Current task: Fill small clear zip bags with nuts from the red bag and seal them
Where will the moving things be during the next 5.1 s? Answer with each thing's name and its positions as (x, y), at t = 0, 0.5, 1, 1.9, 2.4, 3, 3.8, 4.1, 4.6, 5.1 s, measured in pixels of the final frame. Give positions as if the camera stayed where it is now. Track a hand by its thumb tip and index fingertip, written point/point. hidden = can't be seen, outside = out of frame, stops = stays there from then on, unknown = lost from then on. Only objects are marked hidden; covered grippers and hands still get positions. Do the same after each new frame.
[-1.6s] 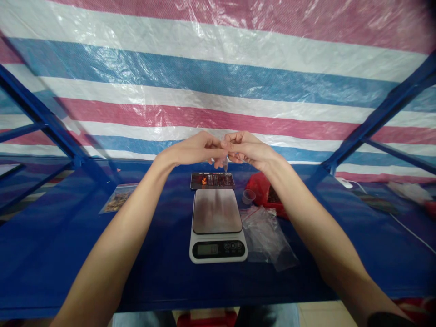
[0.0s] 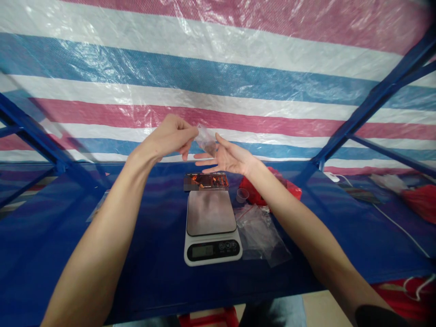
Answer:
small clear zip bag: (207, 142) (251, 141) (293, 170) (276, 177) (278, 180) (274, 183) (277, 187) (273, 185) (275, 183) (275, 181)
left hand: (196, 136)/(184, 149) (186, 145)/(174, 166) (139, 172)/(134, 183) (133, 171)/(133, 180) unknown
right hand: (211, 133)/(205, 145) (248, 132)/(247, 144) (296, 154)/(300, 165) (277, 158)/(282, 164) (275, 174)/(272, 176) (272, 175)/(268, 183) (274, 191)/(269, 186) (274, 177)/(275, 180) (272, 175)/(278, 176) (275, 174)/(279, 177)

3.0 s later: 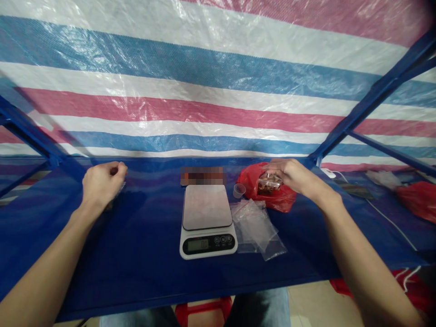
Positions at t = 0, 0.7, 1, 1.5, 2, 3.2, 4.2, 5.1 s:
small clear zip bag: (271, 179) (274, 183) (270, 180) (271, 178) (272, 177) (279, 174) hidden (263, 192)
left hand: (123, 165)/(123, 173) (117, 166)/(110, 175) (126, 177)/(119, 182) (130, 177)/(126, 181) (131, 176)/(125, 179) (131, 176)/(127, 179) (133, 176)/(128, 178) (129, 175)/(125, 178)
right hand: (268, 171)/(264, 179) (270, 187)/(266, 182) (270, 173)/(272, 175) (269, 171)/(275, 172) (272, 170)/(276, 173) (277, 168)/(285, 175) unknown

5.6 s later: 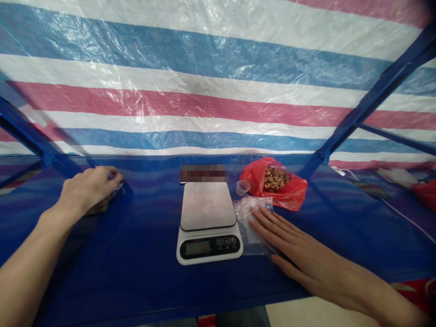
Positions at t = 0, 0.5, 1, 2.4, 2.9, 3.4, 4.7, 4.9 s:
small clear zip bag: (103, 203) (97, 202) (158, 183) (198, 139) (208, 139) (202, 148) (207, 147) (198, 134)
left hand: (123, 173)/(117, 177) (119, 197)/(118, 189) (159, 180)/(165, 157) (204, 135)/(201, 131) (210, 110)/(208, 146) (214, 145)/(211, 154) (197, 145)/(188, 150) (188, 133)/(177, 142)
right hand: (273, 260)/(252, 223) (269, 160)/(255, 160) (241, 174)/(228, 172) (203, 128)/(212, 136) (201, 120)/(209, 133) (194, 129)/(206, 141) (209, 142)/(206, 131) (205, 121)/(203, 122)

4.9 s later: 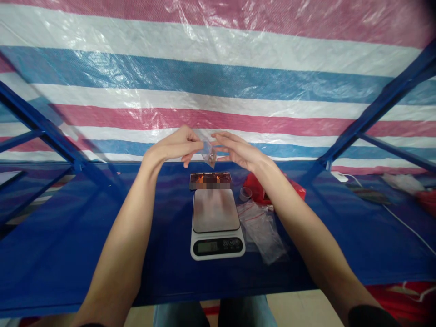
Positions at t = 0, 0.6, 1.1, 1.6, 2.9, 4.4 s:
small clear zip bag: (208, 152) (227, 151) (292, 159) (292, 172) (287, 174) (288, 161)
left hand: (200, 151)/(191, 159) (211, 139)/(204, 157) (172, 173)/(172, 185) (171, 180)/(171, 189) (170, 180)/(169, 187) (168, 178)/(166, 188)
right hand: (214, 140)/(212, 139) (239, 152)/(235, 154) (299, 155)/(297, 153) (299, 165)/(298, 161) (289, 166)/(294, 169) (300, 162)/(302, 161)

